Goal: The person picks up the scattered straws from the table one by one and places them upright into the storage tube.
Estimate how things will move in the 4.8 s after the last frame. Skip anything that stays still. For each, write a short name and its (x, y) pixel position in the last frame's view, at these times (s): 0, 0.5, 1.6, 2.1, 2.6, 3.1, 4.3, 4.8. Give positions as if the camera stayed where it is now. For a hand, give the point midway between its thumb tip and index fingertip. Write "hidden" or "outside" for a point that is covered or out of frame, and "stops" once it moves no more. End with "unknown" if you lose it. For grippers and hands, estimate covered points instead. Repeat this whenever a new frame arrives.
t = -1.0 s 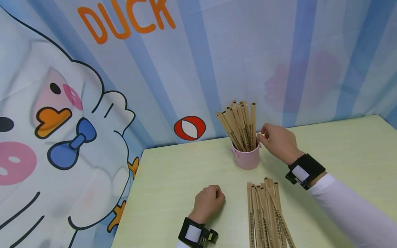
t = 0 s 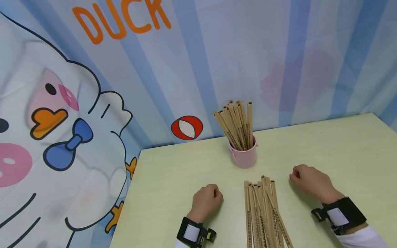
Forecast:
paper-wrapped straw: (248, 214) (248, 214) (248, 214) (246, 213) (237, 195) (215, 132) (226, 127) (227, 130)
left hand: (215, 191) (218, 190) (242, 206) (240, 202) (233, 182) (211, 127) (224, 128) (226, 135)

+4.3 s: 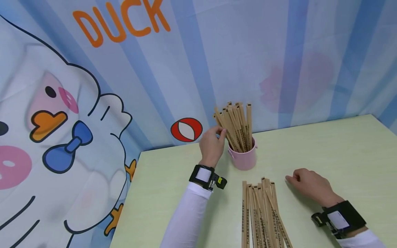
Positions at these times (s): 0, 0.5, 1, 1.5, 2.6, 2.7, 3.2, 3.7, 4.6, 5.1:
paper-wrapped straw: (279, 219) (279, 219) (279, 219) (279, 219) (279, 219) (279, 219) (279, 220) (284, 218) (271, 136) (253, 104)
left hand: (224, 130) (226, 136) (220, 135) (215, 163) (218, 191) stops
right hand: (285, 178) (285, 178) (285, 178) (285, 178) (280, 181) (277, 183) (270, 201) (272, 192) (265, 121) (252, 95)

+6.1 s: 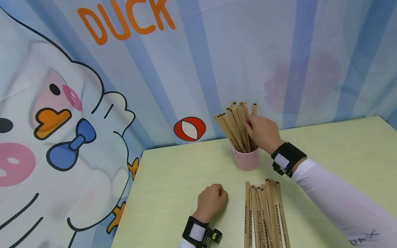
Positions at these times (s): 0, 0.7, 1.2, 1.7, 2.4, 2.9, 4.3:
paper-wrapped straw: (247, 216) (247, 216) (247, 216) (247, 216) (247, 216) (247, 215) (237, 203)
left hand: (220, 190) (221, 190) (220, 190) (221, 190) (223, 190) (239, 201) (231, 184)
right hand: (242, 126) (249, 129) (270, 153) (281, 176) (286, 184) stops

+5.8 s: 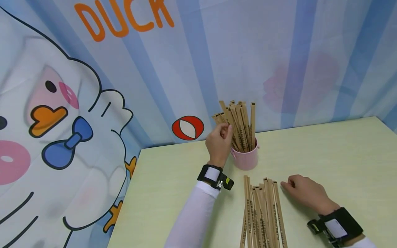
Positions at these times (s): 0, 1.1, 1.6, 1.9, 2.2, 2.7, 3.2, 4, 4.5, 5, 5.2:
paper-wrapped straw: (280, 214) (280, 214) (280, 214) (280, 214) (280, 214) (280, 214) (280, 215) (283, 216) (293, 200) (277, 127) (267, 113)
left hand: (228, 126) (229, 140) (218, 162) (221, 180) (221, 188) (223, 190) stops
right hand: (280, 183) (280, 183) (280, 183) (280, 184) (280, 184) (277, 186) (273, 194) (274, 194) (278, 172) (272, 116) (264, 105)

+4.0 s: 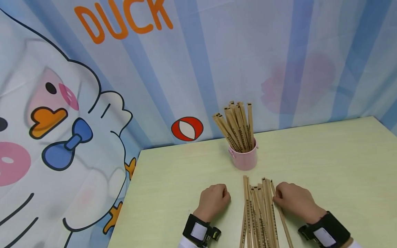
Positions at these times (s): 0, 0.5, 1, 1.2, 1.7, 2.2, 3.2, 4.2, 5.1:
paper-wrapped straw: (282, 216) (292, 199) (275, 126) (265, 113) (252, 119) (249, 127) hidden hidden hidden
left hand: (222, 190) (222, 190) (222, 191) (222, 191) (222, 191) (222, 191) (222, 191) (222, 191) (236, 204)
right hand: (273, 194) (277, 171) (270, 117) (262, 106) (249, 111) (244, 125) (258, 134) (287, 184) (287, 186)

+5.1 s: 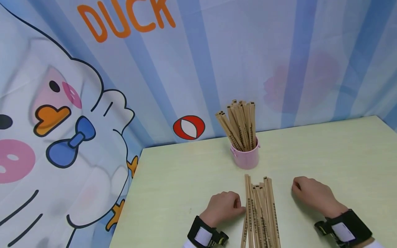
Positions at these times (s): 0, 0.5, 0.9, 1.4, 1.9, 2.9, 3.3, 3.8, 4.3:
paper-wrapped straw: (246, 221) (247, 222) (244, 220) (238, 211) (228, 165) (224, 115) (229, 123) (234, 131) hidden
left hand: (237, 202) (241, 210) (240, 206) (233, 198) (226, 160) (225, 120) (229, 128) (233, 137) (228, 139)

